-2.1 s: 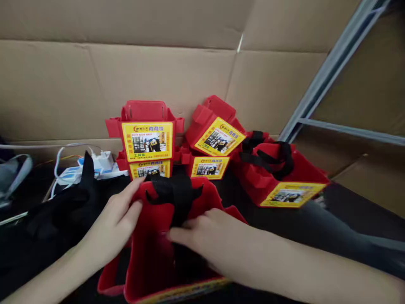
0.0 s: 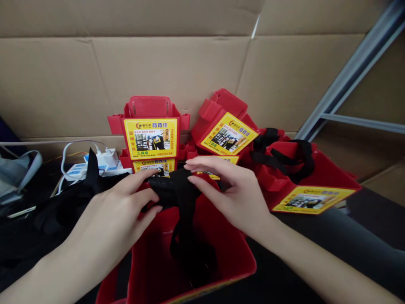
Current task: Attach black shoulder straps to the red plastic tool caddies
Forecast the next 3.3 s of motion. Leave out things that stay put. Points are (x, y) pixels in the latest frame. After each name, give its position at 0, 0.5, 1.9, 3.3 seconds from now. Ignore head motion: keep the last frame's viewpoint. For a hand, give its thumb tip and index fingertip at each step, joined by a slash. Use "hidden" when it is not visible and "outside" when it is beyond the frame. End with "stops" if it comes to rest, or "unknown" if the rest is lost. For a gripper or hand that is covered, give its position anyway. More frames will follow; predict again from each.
red plastic tool caddy with yellow label: (187, 247) (180, 245) (176, 235) (182, 241)
black shoulder strap: (185, 211) (174, 208) (188, 205) (162, 195)
left hand: (156, 202)/(156, 200) (147, 197)/(142, 205) (145, 195)/(134, 180) (162, 175)/(162, 154)
right hand: (192, 177)/(186, 165) (199, 242)/(175, 252) (197, 171)/(188, 178) (193, 193)/(171, 181)

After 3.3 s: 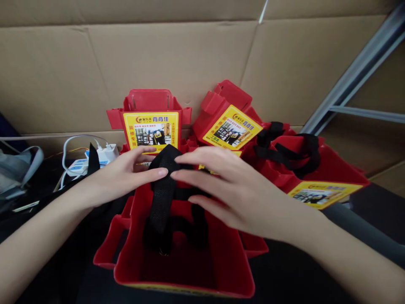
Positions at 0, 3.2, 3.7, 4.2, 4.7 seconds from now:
red plastic tool caddy with yellow label: (184, 236) (296, 105) (304, 111) (305, 123) (309, 119)
black shoulder strap: (163, 190) (304, 91) stops
left hand: (163, 170)/(163, 149) (166, 242)/(178, 230) (166, 243)/(178, 231) (172, 247)/(181, 231) (170, 243)/(185, 220)
right hand: (195, 188)/(172, 176) (332, 104)/(324, 103) (345, 111)/(331, 115) (341, 113)/(329, 113) (274, 192)/(269, 163)

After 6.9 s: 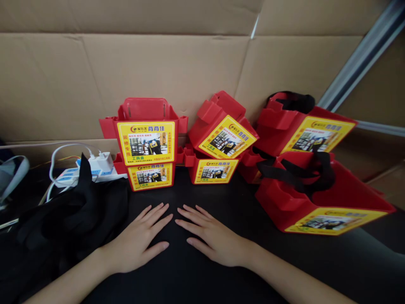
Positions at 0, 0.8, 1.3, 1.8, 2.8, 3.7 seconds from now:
red plastic tool caddy with yellow label: (222, 127) (219, 128) (221, 127) (244, 88) (185, 208) (189, 207)

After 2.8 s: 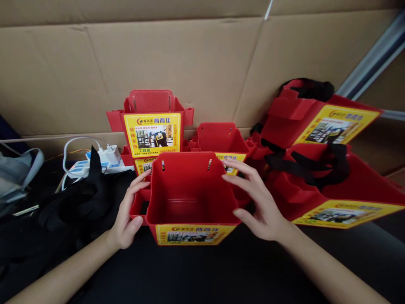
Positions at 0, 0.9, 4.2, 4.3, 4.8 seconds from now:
black shoulder strap: hidden (96, 168) (228, 142) (222, 160) (260, 172)
left hand: (145, 216)/(151, 184) (98, 176)/(86, 172) (106, 124)/(106, 150) (131, 123)/(136, 149) (146, 185)/(147, 194)
right hand: (229, 210)/(219, 178) (236, 194)/(223, 173) (362, 71)/(347, 59) (293, 105)/(284, 92) (282, 175)/(250, 134)

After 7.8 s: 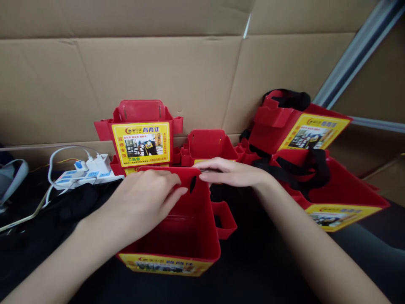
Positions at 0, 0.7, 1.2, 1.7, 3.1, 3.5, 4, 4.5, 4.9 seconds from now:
red plastic tool caddy with yellow label: (172, 220) (182, 220) (186, 224) (186, 220) (185, 208) (178, 214) stops
black shoulder strap: (194, 182) (172, 214) (160, 203) (171, 226) (191, 232) (181, 252) (161, 193) (174, 176) (168, 189)
left hand: (183, 187)/(176, 187) (137, 247)/(121, 255) (167, 164)/(160, 169) (134, 258)/(123, 263) outside (164, 222)/(174, 221) (162, 163)/(164, 161) (138, 171)/(143, 171) (154, 174)/(150, 166)
right hand: (199, 178)/(190, 182) (203, 178)/(186, 175) (190, 182)/(184, 185) (196, 186)/(192, 187) (197, 188)/(191, 185) (193, 226)/(166, 189) (218, 186)/(188, 164) (208, 185)/(199, 186) (171, 186)/(178, 198)

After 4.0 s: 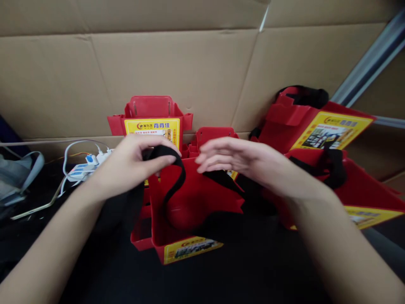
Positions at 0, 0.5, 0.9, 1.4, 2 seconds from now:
black shoulder strap: (174, 187) (186, 172) (179, 184) (175, 185) (173, 191)
left hand: (176, 158)/(177, 156) (151, 165)/(155, 166) (166, 169)/(162, 161) (158, 173)/(156, 182) (155, 175)/(156, 183)
right hand: (236, 181)/(202, 159) (220, 181)/(210, 183) (183, 181)/(189, 194) (183, 184)/(188, 195) (172, 187)/(175, 198)

